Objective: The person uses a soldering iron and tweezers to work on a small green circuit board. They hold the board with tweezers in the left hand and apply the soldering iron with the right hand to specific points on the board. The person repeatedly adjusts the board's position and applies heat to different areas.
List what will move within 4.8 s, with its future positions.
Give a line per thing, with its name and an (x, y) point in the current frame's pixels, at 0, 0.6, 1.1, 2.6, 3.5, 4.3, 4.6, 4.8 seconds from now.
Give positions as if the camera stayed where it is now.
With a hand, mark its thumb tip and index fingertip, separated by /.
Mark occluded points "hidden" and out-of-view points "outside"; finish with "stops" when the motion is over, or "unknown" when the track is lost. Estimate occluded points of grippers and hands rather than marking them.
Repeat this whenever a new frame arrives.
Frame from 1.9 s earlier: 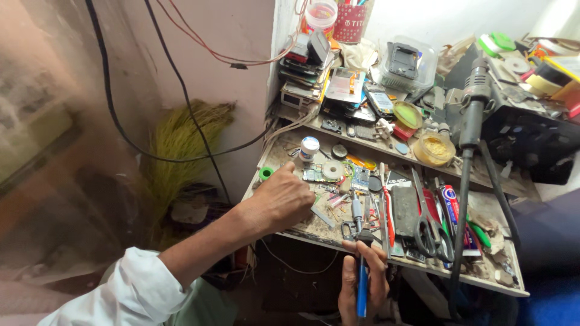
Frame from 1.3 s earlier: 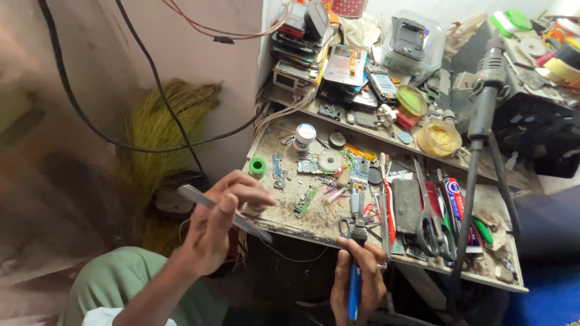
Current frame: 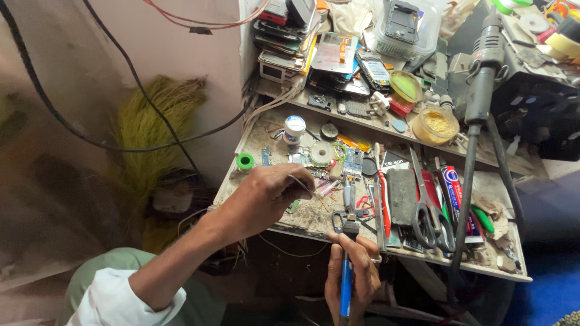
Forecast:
blue-handled soldering iron: (349, 248) (348, 244) (352, 229) (345, 246) (331, 255) stops
metal tweezers: (302, 185) (315, 180) (299, 205) (256, 226) (267, 234) stops
left hand: (309, 193)/(310, 187) (323, 187)/(324, 178) (303, 211)/(313, 205) (274, 225)/(265, 218) (281, 234)/(275, 223) stops
right hand: (334, 245)/(342, 239) (333, 240)/(341, 232) (332, 221)/(343, 214) (325, 237)/(332, 235) (313, 244)/(318, 243) stops

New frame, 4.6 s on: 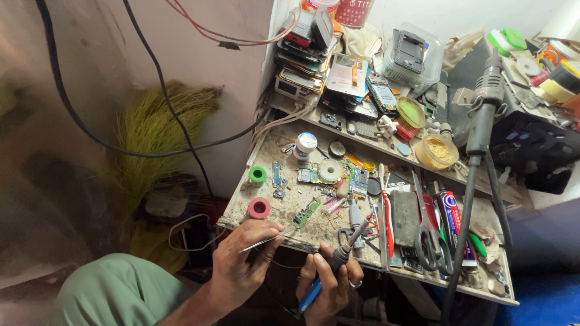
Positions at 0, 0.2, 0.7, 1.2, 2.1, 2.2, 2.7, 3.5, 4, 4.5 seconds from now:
metal tweezers: (264, 242) (265, 241) (273, 232) (273, 229) (269, 231) stops
left hand: (281, 240)/(274, 231) (281, 239)/(276, 230) (287, 238)/(278, 221) (285, 234)/(278, 219) (282, 235)/(275, 222) (282, 236)/(276, 222) (284, 235)/(277, 222) (282, 236)/(275, 224) (284, 234)/(277, 222) (281, 235)/(273, 224)

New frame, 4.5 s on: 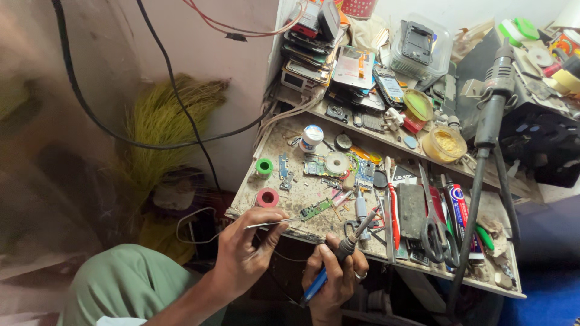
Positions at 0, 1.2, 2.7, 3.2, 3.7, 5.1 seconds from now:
blue-handled soldering iron: (336, 257) (354, 267) (340, 255) (340, 255) (339, 256) (349, 266)
metal tweezers: (272, 223) (264, 228) (297, 205) (298, 203) (299, 201) (299, 207)
left hand: (286, 226)/(278, 215) (277, 236)/(272, 223) (309, 211)/(303, 201) stops
right hand: (319, 247)/(325, 247) (330, 258)/(343, 258) (317, 249)/(326, 246) (317, 248)/(326, 244) (317, 247)/(326, 245) (344, 261)/(350, 244)

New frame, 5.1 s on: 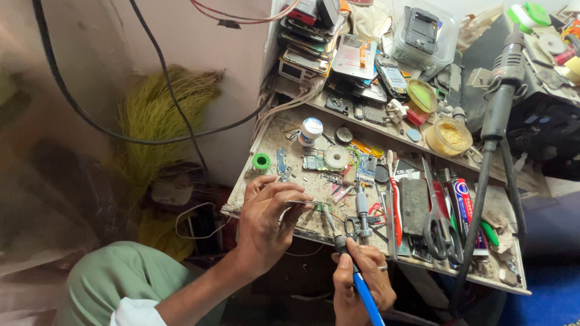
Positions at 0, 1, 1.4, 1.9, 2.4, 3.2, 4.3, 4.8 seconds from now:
metal tweezers: (297, 202) (296, 200) (296, 202) (293, 202) (292, 204) (285, 210) (279, 211) (285, 208)
left hand: (311, 206)/(306, 197) (310, 205)/(304, 195) (309, 206)/(303, 197) (307, 207)/(300, 198) (305, 207)/(299, 198) (301, 211)/(291, 204) (296, 212)/(284, 205) (299, 210)/(290, 201)

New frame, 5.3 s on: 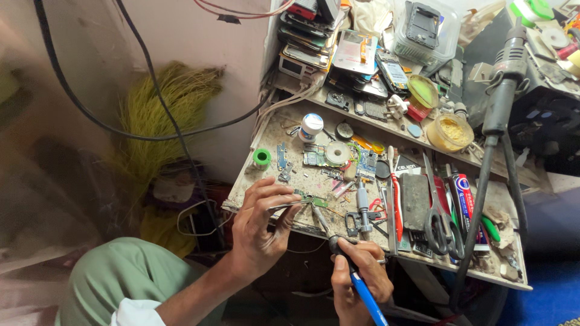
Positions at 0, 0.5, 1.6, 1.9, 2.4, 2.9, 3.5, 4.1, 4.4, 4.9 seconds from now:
blue-handled soldering iron: (347, 261) (346, 262) (327, 219) (337, 221) (342, 216) (352, 213) (353, 211) (351, 212) (353, 214) (363, 253)
metal tweezers: (286, 206) (283, 206) (285, 210) (281, 209) (275, 202) (281, 202) (290, 201) (284, 206) (290, 207) (293, 208)
right hand: (339, 257)/(342, 241) (341, 262)/(341, 242) (315, 217)/(316, 204) (318, 214)/(328, 208) (317, 211)/(333, 206) (322, 212)/(345, 205) (328, 211)/(346, 208) (333, 209)/(345, 199) (337, 212)/(348, 203) (352, 245)/(366, 235)

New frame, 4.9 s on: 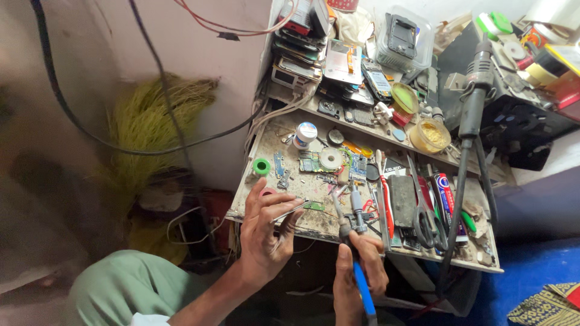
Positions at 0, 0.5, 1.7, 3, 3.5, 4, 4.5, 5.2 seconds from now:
blue-handled soldering iron: (353, 251) (343, 256) (337, 256) (340, 254) (338, 253) (340, 253) (339, 246) (346, 217)
metal tweezers: (288, 214) (283, 220) (281, 221) (282, 218) (281, 218) (281, 215) (274, 208) (300, 148)
left hand: (302, 213)/(294, 207) (296, 216)/(286, 213) (295, 216)/(284, 214) (295, 213)/(286, 213) (294, 213)/(284, 212) (293, 212)/(284, 210) (289, 205)/(281, 202) (308, 162)/(305, 156)
right hand: (342, 244)/(354, 234) (333, 247)/(345, 239) (329, 246)/(336, 239) (333, 244)/(339, 236) (329, 242)/(336, 234) (331, 242)/(339, 233) (332, 235)/(338, 228) (340, 203)/(344, 198)

